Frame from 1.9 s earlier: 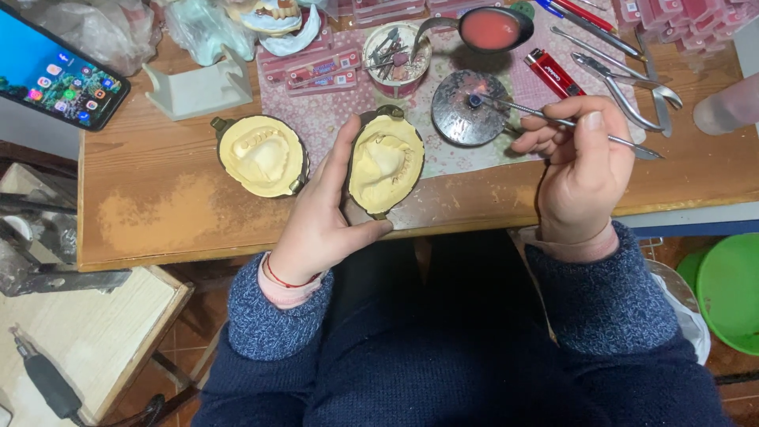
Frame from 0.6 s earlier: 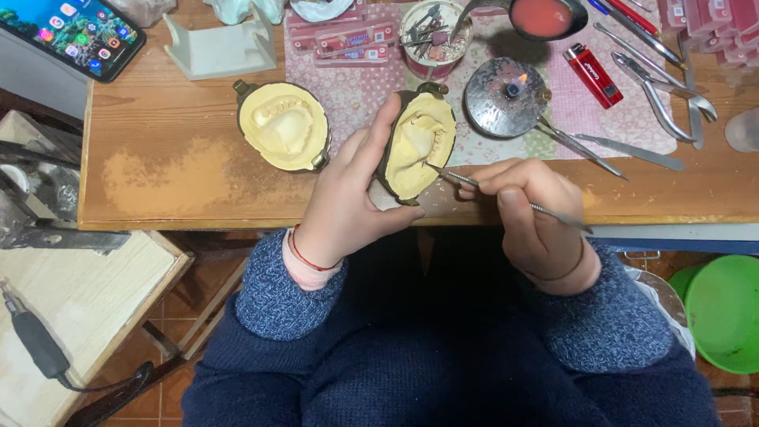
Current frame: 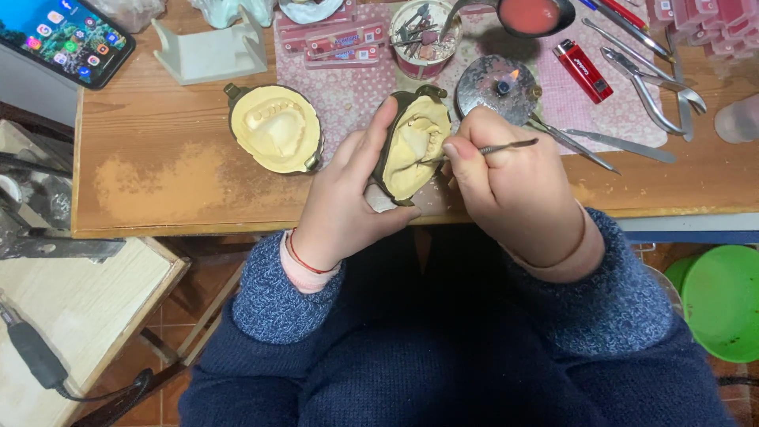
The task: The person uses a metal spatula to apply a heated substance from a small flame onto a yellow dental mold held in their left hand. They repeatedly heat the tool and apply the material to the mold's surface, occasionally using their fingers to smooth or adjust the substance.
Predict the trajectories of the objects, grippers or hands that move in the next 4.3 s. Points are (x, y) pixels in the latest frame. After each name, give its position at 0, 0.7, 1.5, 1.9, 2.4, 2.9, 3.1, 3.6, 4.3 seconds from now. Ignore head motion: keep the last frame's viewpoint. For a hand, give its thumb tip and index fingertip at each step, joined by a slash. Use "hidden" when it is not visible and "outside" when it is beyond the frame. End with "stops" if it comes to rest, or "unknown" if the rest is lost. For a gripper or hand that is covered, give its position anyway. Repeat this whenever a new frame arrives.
thin double-ended metal spatula: (477, 152) (488, 162) (487, 143) (495, 170) (499, 214) (518, 174) (513, 173) (512, 172) (511, 154)
right hand: (453, 139)/(465, 154) (460, 159)/(450, 167) (456, 136)/(457, 152) (468, 157)/(461, 160) (486, 204)/(470, 194) (510, 168)/(491, 167) (508, 168)/(487, 167) (511, 164)/(485, 165) (498, 144)/(482, 156)

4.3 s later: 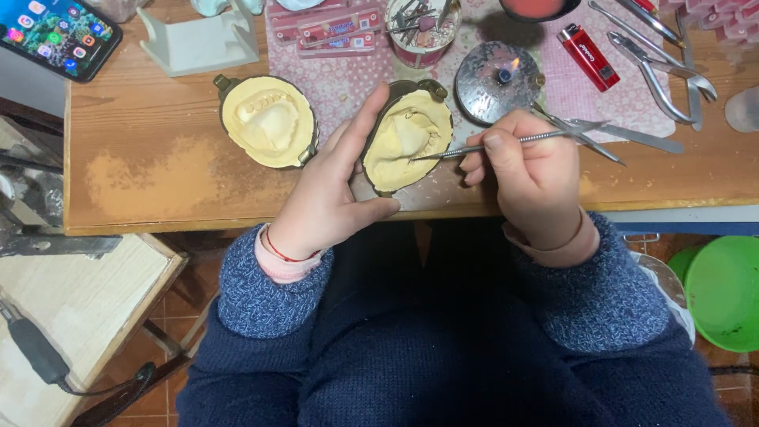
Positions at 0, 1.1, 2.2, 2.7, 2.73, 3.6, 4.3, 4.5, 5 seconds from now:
yellow dental mold in metal flask: (407, 139) (408, 139) (405, 136) (403, 137) (403, 137) (409, 136) (362, 141) (336, 151) outside
thin double-ended metal spatula: (508, 142) (503, 210) (520, 195) (498, 188) (494, 185) (647, 203) (649, 96) (649, 71) (649, 71)
left hand: (394, 208)/(382, 87) (393, 208)/(383, 87) (395, 208)/(374, 84) (395, 209)/(371, 84) (395, 208)/(371, 84) (407, 207)/(369, 87) (390, 222)/(295, 109) (372, 229)/(265, 121) (135, 358)/outside
right hand: (494, 132)/(478, 146) (501, 208)/(477, 199) (513, 183)/(490, 188) (476, 171)/(478, 176) (474, 169)/(477, 172) (624, 258)/(604, 157) (700, 85)/(692, 71) (474, 215)/(485, 153) (286, 302)/(246, 242)

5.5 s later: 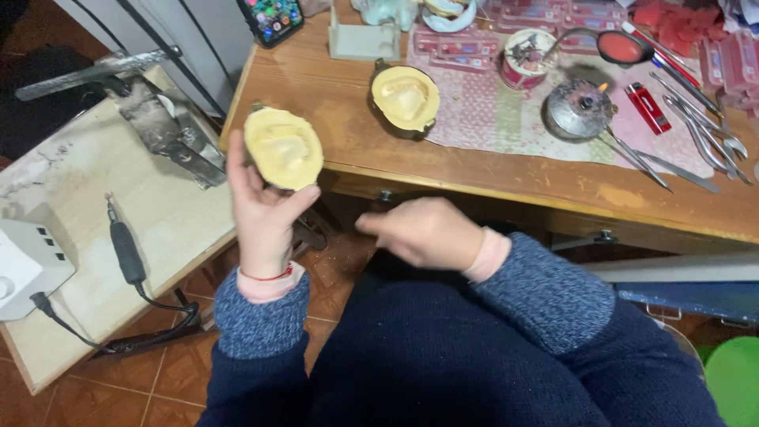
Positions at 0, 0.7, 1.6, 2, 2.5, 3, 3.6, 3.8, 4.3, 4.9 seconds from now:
yellow dental mold in metal flask: (283, 148) (306, 146) (306, 136) (314, 128) stops
yellow dental mold in metal flask: (404, 97) (409, 112) (420, 129) (411, 141) (408, 168) (412, 188) (493, 162) (495, 161) (487, 165) (487, 163)
left hand: (314, 190)/(236, 132) (327, 183)/(272, 124) (332, 169)/(269, 126) (344, 174)/(262, 119) (396, 206)/(356, 146) (406, 214)/(373, 162) (481, 195)/(463, 134) (481, 195)/(470, 129) (457, 176)/(425, 101) (351, 226)/(360, 202)
right hand: (383, 250)/(360, 228) (432, 147)/(435, 136) (446, 157)/(449, 147) (448, 162)/(449, 151) (454, 177)/(451, 168) (457, 195)/(452, 182) (540, 173)/(536, 156) (540, 173)/(534, 157) (548, 175)/(542, 152) (558, 171)/(544, 159)

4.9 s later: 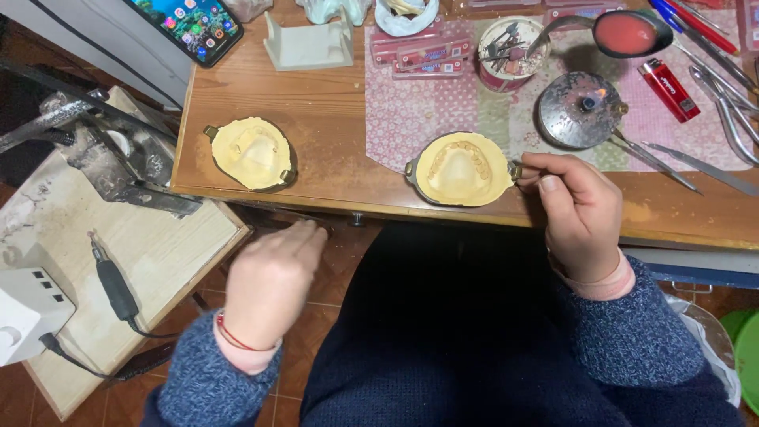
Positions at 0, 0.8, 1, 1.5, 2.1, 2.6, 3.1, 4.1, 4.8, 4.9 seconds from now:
left hand: (310, 256)/(317, 230) (426, 114)/(415, 112) (419, 107)/(412, 108) (446, 143)/(456, 139) (467, 157)/(471, 150) (467, 158)/(474, 150) (464, 154)/(480, 136) (474, 148)/(467, 140) (477, 136)/(465, 130) (478, 115)/(470, 113)
right hand: (547, 175)/(530, 159) (544, 179)/(533, 165) (543, 179)/(531, 165) (525, 168)/(516, 155) stops

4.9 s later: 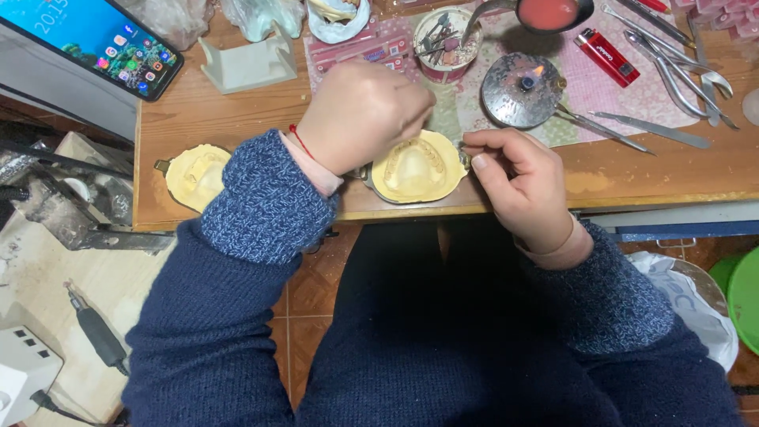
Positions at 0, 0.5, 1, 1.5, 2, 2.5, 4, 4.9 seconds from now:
yellow dental mold in metal flask: (416, 166) (414, 166) (409, 163) (407, 165) (408, 166) (413, 166) (409, 169) (374, 222)
left hand: (420, 110)/(411, 109) (328, 118)/(315, 130) (253, 187)/(228, 199) (287, 93)/(289, 99) (309, 90)/(298, 94) (395, 148)/(387, 147) (383, 147)/(387, 129) (396, 293)/(330, 205)
right hand: (479, 155)/(471, 140) (481, 156)/(474, 139) (473, 152)/(468, 136) (472, 153)/(463, 139) (471, 157)/(467, 140) (469, 158)/(465, 141) (469, 163)/(464, 144) (393, 286)/(377, 277)

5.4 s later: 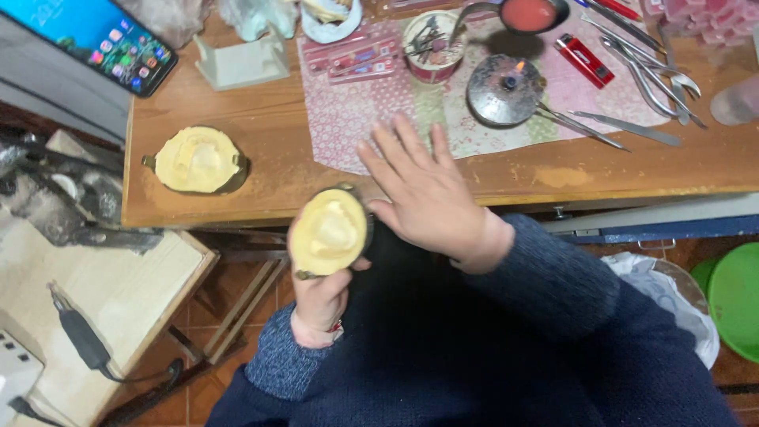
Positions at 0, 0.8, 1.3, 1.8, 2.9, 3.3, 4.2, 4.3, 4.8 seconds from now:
yellow dental mold in metal flask: (328, 232) (356, 199) (382, 129) (434, 108) (451, 115) (451, 116) (457, 113) stops
thin double-ended metal spatula: (659, 81) (659, 81) hidden hidden (614, 140) (623, 101) (612, 112) stops
left hand: (347, 269)/(307, 208) (362, 253)/(330, 168) (416, 186)/(350, 94) (456, 169)/(397, 60) (455, 165)/(429, 64) (460, 172)/(429, 66) (454, 164)/(433, 60) stops
right hand: (374, 209)/(364, 146) (733, 279)/(747, 286) (729, 98)/(732, 94) (688, 78)/(684, 84) (606, 120)/(615, 85) (625, 81)/(611, 76) (632, 96)/(615, 93) (635, 94)/(616, 92) (633, 91)/(605, 90)

